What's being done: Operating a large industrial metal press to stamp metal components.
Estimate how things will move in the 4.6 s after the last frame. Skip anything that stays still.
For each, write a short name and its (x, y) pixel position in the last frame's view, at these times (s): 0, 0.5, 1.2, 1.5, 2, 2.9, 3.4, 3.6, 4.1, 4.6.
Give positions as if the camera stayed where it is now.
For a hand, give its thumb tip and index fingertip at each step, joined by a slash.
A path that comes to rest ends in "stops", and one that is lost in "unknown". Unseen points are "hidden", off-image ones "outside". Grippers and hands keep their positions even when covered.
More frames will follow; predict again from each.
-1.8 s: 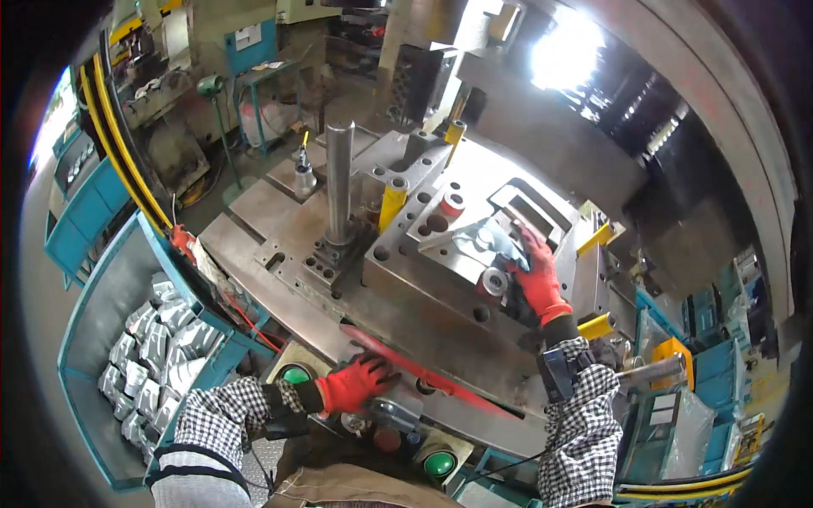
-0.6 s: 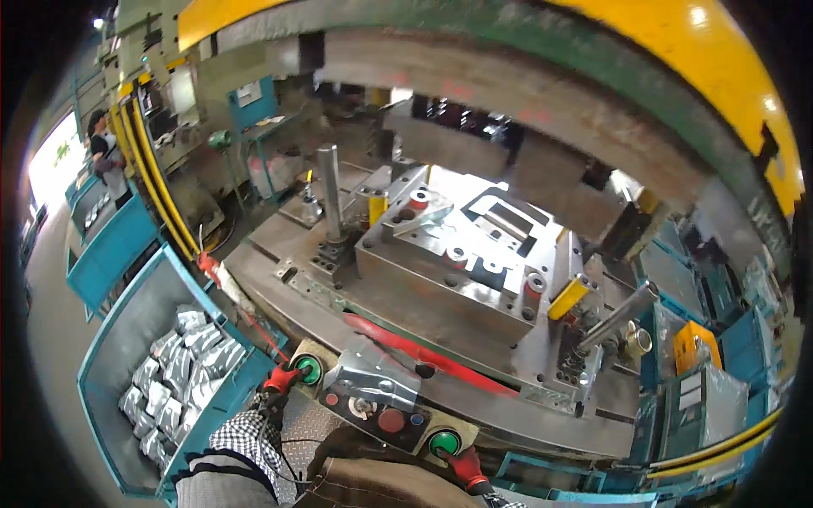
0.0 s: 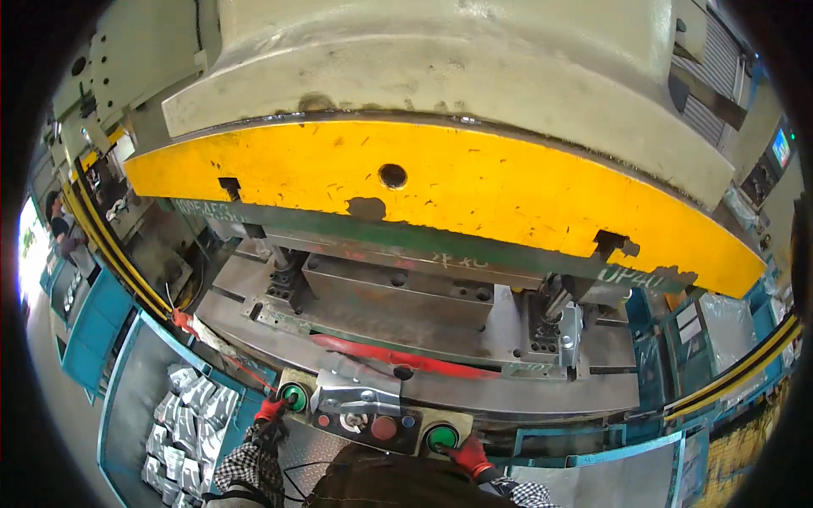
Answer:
stamped sheet metal bracket: (408, 236) (408, 236) (425, 205) (319, 309) (359, 377) (372, 391) (363, 386) (354, 384) stops
stamped sheet metal bracket: (570, 330) (570, 330) (565, 331) (569, 322) (576, 316) (413, 224) (396, 232) (404, 240) stops
left hand: (286, 394)/(285, 394) (371, 271)/(383, 228) (426, 246)/(446, 180) (342, 361)/(336, 271) (382, 406)/(398, 375) (356, 398)/(376, 369) (348, 400)/(365, 368) (301, 371)/(297, 339) (283, 403)/(276, 390) (288, 395)/(281, 381)
right hand: (437, 446)/(457, 426) (483, 444)/(485, 435) (559, 358)/(588, 344) (563, 335)/(575, 325) (571, 335)/(591, 319) (439, 248)/(429, 200) (411, 238)/(412, 206) (450, 330)/(448, 301) (438, 441)/(457, 425) (439, 440)/(463, 425)

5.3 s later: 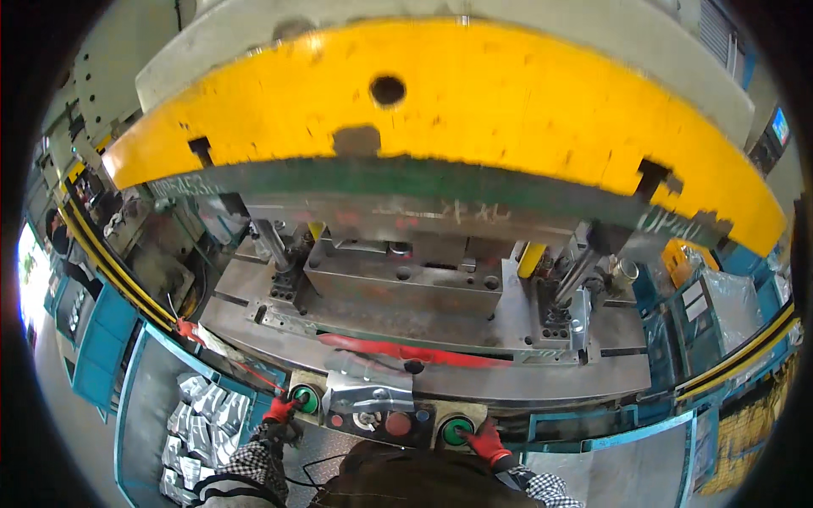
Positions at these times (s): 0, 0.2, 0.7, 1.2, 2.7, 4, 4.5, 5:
stamped sheet metal bracket: (407, 229) (407, 229) (438, 234) (400, 189) (377, 381) (366, 381) stops
stamped sheet metal bracket: (579, 317) (579, 317) (579, 317) (575, 309) (452, 291) (416, 233) stops
left hand: (300, 394)/(294, 384) (287, 365)/(284, 361) (422, 251)/(446, 219) (400, 230)/(403, 162) (365, 394)/(378, 358) (304, 380)/(292, 355) (293, 406)/(290, 399) (293, 402)/(291, 399)
right hand: (454, 432)/(476, 414) (454, 430)/(465, 412) (516, 448)/(520, 439) (567, 331)/(591, 314) (475, 341)/(488, 258) (493, 410)/(496, 393) (452, 439)/(477, 421) (450, 438)/(474, 416)

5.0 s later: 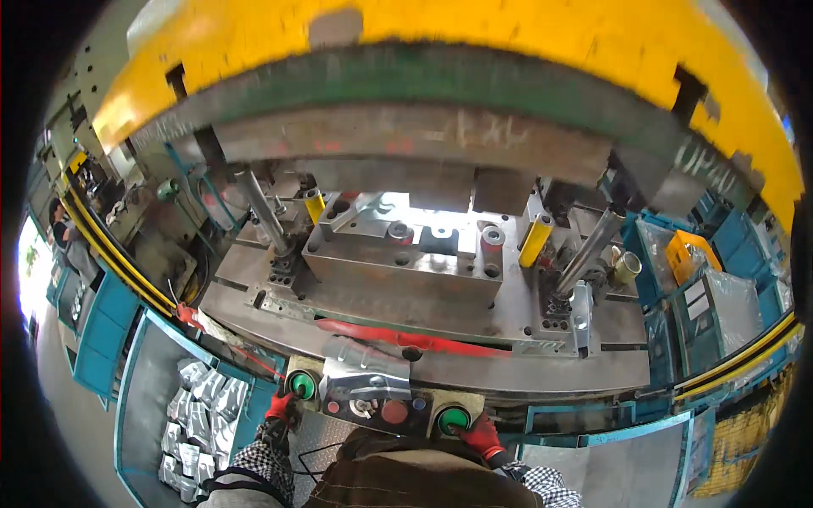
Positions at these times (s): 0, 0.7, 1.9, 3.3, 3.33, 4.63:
stamped sheet metal bracket: (417, 216) (417, 216) (304, 268) (386, 372) (384, 374) (365, 369)
stamped sheet metal bracket: (582, 314) (582, 314) (585, 298) (420, 198) (417, 196) (412, 215)
left hand: (292, 387)/(291, 383) (288, 370)/(285, 355) (345, 331)/(331, 223) (361, 383)/(380, 351) (363, 383)/(382, 350) (297, 386)/(294, 381)
right hand: (448, 428)/(473, 407) (450, 430)/(474, 409) (575, 318)/(592, 307) (452, 243)/(449, 180) (450, 232)/(444, 175) (452, 426)/(484, 404)

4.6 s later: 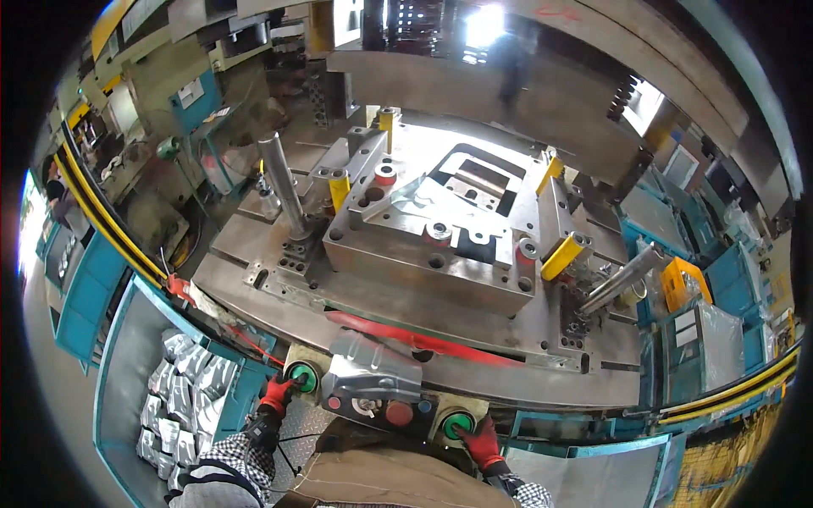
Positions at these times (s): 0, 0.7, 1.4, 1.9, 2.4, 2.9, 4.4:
stamped sheet metal bracket: (447, 211) (447, 211) (447, 211) (462, 219) (496, 202) (372, 379) (370, 367)
left hand: (291, 375)/(289, 369) (290, 370)/(287, 363) (280, 367)/(265, 364) (462, 238)/(489, 197) (485, 232)/(517, 178) (408, 421)/(426, 378) (358, 391)/(341, 344)
right hand: (451, 430)/(483, 410) (446, 427)/(479, 408) (444, 429)/(470, 406) (472, 443)/(488, 433) (513, 460)/(518, 453) (450, 401)/(453, 379) (439, 424)/(433, 402)

